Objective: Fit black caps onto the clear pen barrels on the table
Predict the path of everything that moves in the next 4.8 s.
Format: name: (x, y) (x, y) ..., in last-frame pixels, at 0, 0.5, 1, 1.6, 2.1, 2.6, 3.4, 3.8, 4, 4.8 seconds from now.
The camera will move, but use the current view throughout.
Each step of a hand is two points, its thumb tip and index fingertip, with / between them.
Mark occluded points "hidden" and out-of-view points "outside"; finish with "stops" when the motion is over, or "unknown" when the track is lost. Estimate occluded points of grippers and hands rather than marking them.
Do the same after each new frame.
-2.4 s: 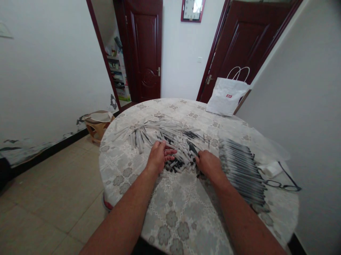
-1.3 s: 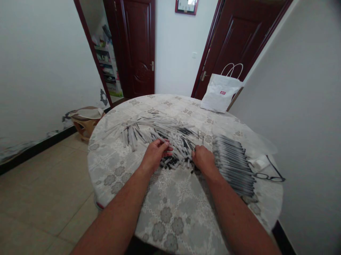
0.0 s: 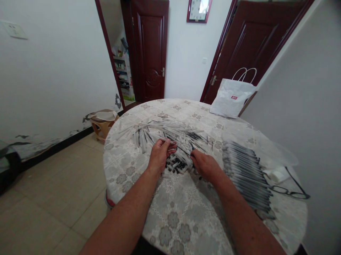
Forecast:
clear pen barrel: (168, 142) (171, 145) (175, 149) (174, 149) (171, 145) (169, 143) (173, 146) (179, 148) stops
left hand: (170, 139)/(169, 142) (174, 141)/(173, 144) (180, 147)/(179, 149) (175, 145)/(174, 148) (172, 142)/(172, 144) (171, 141)/(171, 143) (177, 144)/(175, 146) (184, 150)/(183, 149) (185, 151)/(184, 149) (188, 153)/(187, 151)
right hand: (192, 158)/(192, 159) (193, 155)/(191, 155) (188, 156)/(185, 154) (186, 159)/(185, 159) (195, 161)/(191, 161) (191, 164)/(189, 163) (189, 158)/(187, 157) (193, 153)/(192, 154) stops

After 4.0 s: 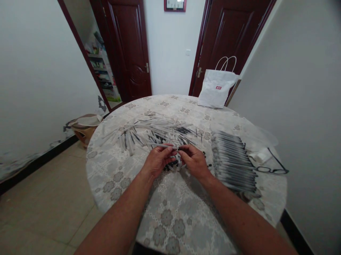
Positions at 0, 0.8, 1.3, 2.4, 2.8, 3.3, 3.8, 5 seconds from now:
left hand: (173, 148)/(172, 146) (175, 150)/(174, 148) (176, 151)/(175, 148) (177, 152)/(176, 150) (177, 151)/(176, 150) (177, 152)/(176, 150) (178, 152)/(178, 152) (172, 151)/(174, 149)
right hand: (180, 151)/(179, 149) (180, 152)/(179, 150) (184, 150)/(182, 155) (181, 154)/(180, 155) (181, 154)/(180, 154) (182, 154)/(181, 155) (183, 153)/(182, 158) unknown

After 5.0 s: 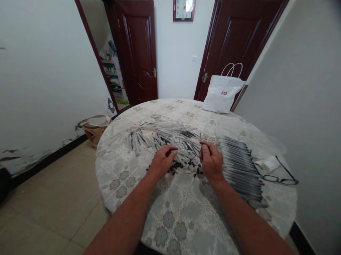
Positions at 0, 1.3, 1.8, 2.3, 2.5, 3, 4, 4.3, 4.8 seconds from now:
clear pen barrel: hidden (175, 151) (174, 151) (176, 155) (180, 156) (231, 142) hidden hidden hidden
clear pen barrel: hidden hidden hidden hidden hidden hidden hidden (171, 149) (164, 147)
left hand: (176, 153)/(179, 151) (164, 141)/(164, 139) (166, 141)/(166, 138) (168, 144)/(169, 141) (166, 142)/(166, 141) (170, 148)/(171, 146) (171, 150)/(173, 148) (176, 151)/(177, 151) (169, 145)/(168, 149)

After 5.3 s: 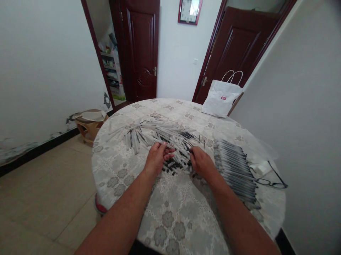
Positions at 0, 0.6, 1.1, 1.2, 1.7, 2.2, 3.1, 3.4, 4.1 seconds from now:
clear pen barrel: (166, 147) (166, 144) (177, 154) (178, 154) (168, 147) (169, 147) (170, 148) stops
thin black pen refill: (187, 147) (180, 152) hidden hidden hidden hidden hidden hidden hidden
left hand: (167, 142)/(167, 145) (168, 142)/(168, 145) (186, 159)/(185, 158) (186, 160)/(186, 160) (168, 143)/(169, 145) (170, 143)/(170, 146) (175, 147)/(173, 147) (176, 147)/(174, 147) (178, 149)/(175, 148)
right hand: (191, 155)/(190, 154) (187, 159)/(184, 158) (189, 155)/(183, 154) (189, 156)/(182, 153) (209, 157)/(205, 157) (207, 159)/(205, 160) (183, 156)/(182, 152) stops

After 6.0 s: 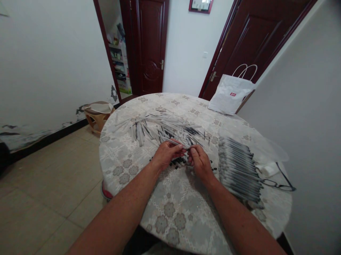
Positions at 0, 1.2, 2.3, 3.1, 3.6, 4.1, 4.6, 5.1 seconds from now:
clear pen barrel: (177, 144) (186, 143) (197, 137) (182, 143) (179, 143) stops
left hand: (184, 146)/(182, 146) (188, 155)/(188, 155) unknown

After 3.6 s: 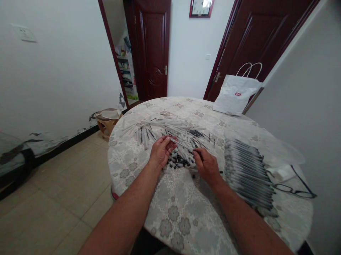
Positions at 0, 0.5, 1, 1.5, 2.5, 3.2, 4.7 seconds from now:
clear pen barrel: (182, 145) (181, 147) (182, 147) (183, 148) (241, 140) hidden hidden
left hand: (170, 138)/(170, 137) (173, 139)/(172, 138) (174, 140)/(173, 139) (176, 138)/(175, 138) (176, 139)/(175, 141) (174, 140)/(173, 140) (183, 145)/(181, 146)
right hand: (195, 153)/(192, 152) (191, 156)/(188, 152) (190, 155)/(188, 153) (189, 153)/(188, 155) (248, 144)/(246, 144) (213, 149)/(212, 149) (190, 154)/(191, 152)

